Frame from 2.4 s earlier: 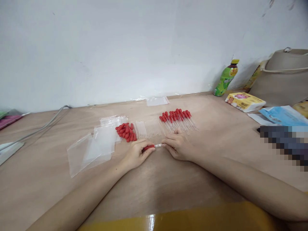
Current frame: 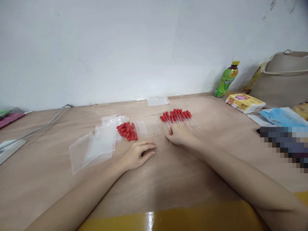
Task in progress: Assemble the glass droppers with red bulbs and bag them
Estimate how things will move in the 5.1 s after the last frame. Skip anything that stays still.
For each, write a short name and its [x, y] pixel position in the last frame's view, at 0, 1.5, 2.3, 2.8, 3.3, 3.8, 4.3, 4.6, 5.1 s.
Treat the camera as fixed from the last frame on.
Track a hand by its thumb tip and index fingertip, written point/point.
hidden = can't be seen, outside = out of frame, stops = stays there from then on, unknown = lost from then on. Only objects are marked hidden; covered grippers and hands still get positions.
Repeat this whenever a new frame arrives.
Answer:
red rubber bulb: hidden hidden [147, 137] [147, 137] [150, 143] [149, 144] [149, 145] [150, 145] [179, 106]
clear glass dropper tube: [167, 131] [165, 129] [158, 137] [158, 137] [160, 142] [160, 142] [160, 143] [159, 144] [184, 114]
left hand: [153, 151]/[158, 147] [136, 117]/[132, 119] [148, 140]/[149, 139] [149, 139]/[150, 139] [151, 143]/[154, 144] [153, 145]/[154, 145] [153, 146]/[153, 146] [153, 146]/[154, 145] [151, 145]/[151, 134]
right hand: [167, 134]/[172, 137] [168, 132]/[171, 134] [164, 138]/[160, 137] [165, 140]/[160, 139] [164, 141]/[161, 142] [165, 142]/[162, 143] [162, 142]/[163, 146] [161, 143]/[164, 146] [184, 115]/[185, 118]

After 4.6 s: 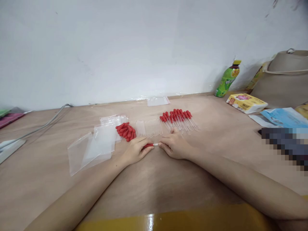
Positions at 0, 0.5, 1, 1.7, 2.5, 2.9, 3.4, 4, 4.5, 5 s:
red rubber bulb: [149, 146] [179, 106] [189, 114] stops
clear glass dropper tube: [159, 144] [184, 114] hidden hidden hidden hidden hidden hidden hidden hidden
red rubber bulb: hidden hidden hidden hidden [118, 128] [122, 120] [149, 138] [149, 141] stops
clear glass dropper tube: hidden hidden hidden [161, 127] [167, 124] [169, 132] [161, 137] [159, 140] [156, 142] [159, 141]
left hand: [152, 147]/[153, 146] [150, 146]/[150, 134] [150, 146]/[151, 138] [150, 146]/[152, 145] [123, 126]/[120, 126] [122, 123]/[121, 123] [148, 140]/[153, 137] [149, 142]/[152, 141] [148, 143]/[150, 143] [151, 145]/[152, 142]
right hand: [160, 144]/[163, 147] [184, 115]/[185, 118] [187, 118]/[190, 121] [163, 126]/[165, 128] [170, 130]/[171, 131] [173, 135]/[170, 133] [171, 139]/[163, 136] [166, 143]/[160, 141] [160, 142]/[157, 143] [163, 141]/[161, 143]

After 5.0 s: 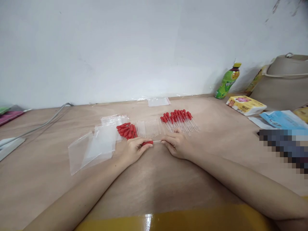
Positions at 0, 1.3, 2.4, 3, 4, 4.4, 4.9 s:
red rubber bulb: [148, 142] [170, 111] hidden hidden hidden hidden hidden
clear glass dropper tube: [160, 141] [177, 118] hidden hidden hidden hidden hidden
red rubber bulb: hidden hidden hidden [124, 130] [148, 143] [149, 139] [150, 140]
clear glass dropper tube: hidden hidden hidden [167, 129] [167, 126] [162, 137] [161, 139]
left hand: [152, 145]/[153, 143] [148, 142]/[150, 135] [138, 130]/[134, 128] [131, 128]/[128, 130] [149, 144]/[151, 143] [151, 140]/[152, 139] [153, 143]/[154, 141]
right hand: [164, 142]/[162, 143] [177, 119]/[179, 125] [165, 126]/[165, 129] [171, 131]/[171, 133] [172, 131]/[169, 130] [167, 139]/[163, 138] [165, 141]/[161, 141]

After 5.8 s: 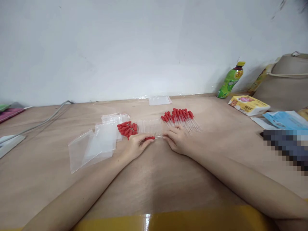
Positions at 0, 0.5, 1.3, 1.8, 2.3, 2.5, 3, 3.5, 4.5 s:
red rubber bulb: [150, 138] [151, 141] [173, 116] hidden hidden hidden hidden hidden hidden
clear glass dropper tube: [161, 137] [161, 140] [178, 123] hidden hidden hidden hidden hidden hidden
red rubber bulb: hidden hidden hidden hidden hidden hidden [125, 123] [138, 120] [152, 135]
clear glass dropper tube: hidden hidden hidden hidden hidden [161, 125] [163, 133] stops
left hand: [153, 140]/[154, 138] [154, 143]/[156, 140] [143, 134]/[140, 126] [140, 130]/[138, 124] [139, 130]/[135, 123] [137, 127]/[134, 121] [132, 122]/[128, 123] [138, 123]/[139, 121] [153, 137]/[156, 134]
right hand: [165, 136]/[163, 138] [164, 139]/[162, 141] [176, 118]/[176, 120] [169, 118]/[171, 119] [162, 124]/[165, 126] [164, 122]/[167, 125] [170, 135]/[165, 133] [170, 135]/[164, 132] [169, 138]/[161, 136]

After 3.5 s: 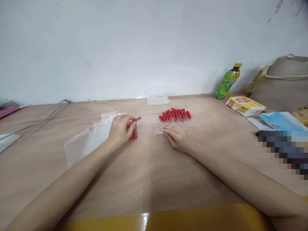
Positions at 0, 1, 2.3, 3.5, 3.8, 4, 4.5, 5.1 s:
red rubber bulb: [136, 120] [149, 135] [150, 137] [151, 140] [154, 134] [171, 117] [170, 110] hidden
clear glass dropper tube: [160, 133] [159, 134] [159, 136] [160, 140] [164, 136] [175, 125] hidden hidden
left hand: [135, 123]/[136, 121] [151, 137]/[153, 134] [151, 138]/[153, 134] [154, 144]/[156, 139] [151, 140]/[154, 131] [151, 141]/[154, 133] [152, 142]/[155, 136] [149, 138]/[150, 133]
right hand: [167, 135]/[162, 132] [166, 137]/[159, 136] [165, 137]/[160, 136] [161, 142]/[156, 141] [164, 135]/[166, 136] [173, 120]/[175, 125] [172, 115]/[174, 120] [163, 123]/[165, 126]

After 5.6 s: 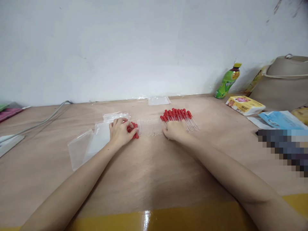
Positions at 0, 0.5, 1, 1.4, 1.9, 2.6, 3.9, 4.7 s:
red rubber bulb: [129, 129] [147, 132] [154, 142] [151, 138] [151, 141] [152, 138] [164, 119] [174, 112]
clear glass dropper tube: [164, 129] [166, 121] [163, 136] [162, 138] [162, 141] [162, 138] [173, 123] [178, 119]
left hand: [136, 128]/[132, 129] [144, 135]/[143, 135] [155, 143]/[157, 141] [152, 139]/[154, 137] [153, 142]/[157, 141] [154, 141]/[157, 135] [155, 143]/[157, 137] [157, 148]/[163, 145]
right hand: [166, 129]/[169, 132] [167, 122]/[168, 123] [169, 138]/[165, 137] [167, 141]/[164, 140] [166, 142]/[162, 142] [167, 139]/[162, 138] [174, 124]/[172, 125] [173, 117]/[175, 120]

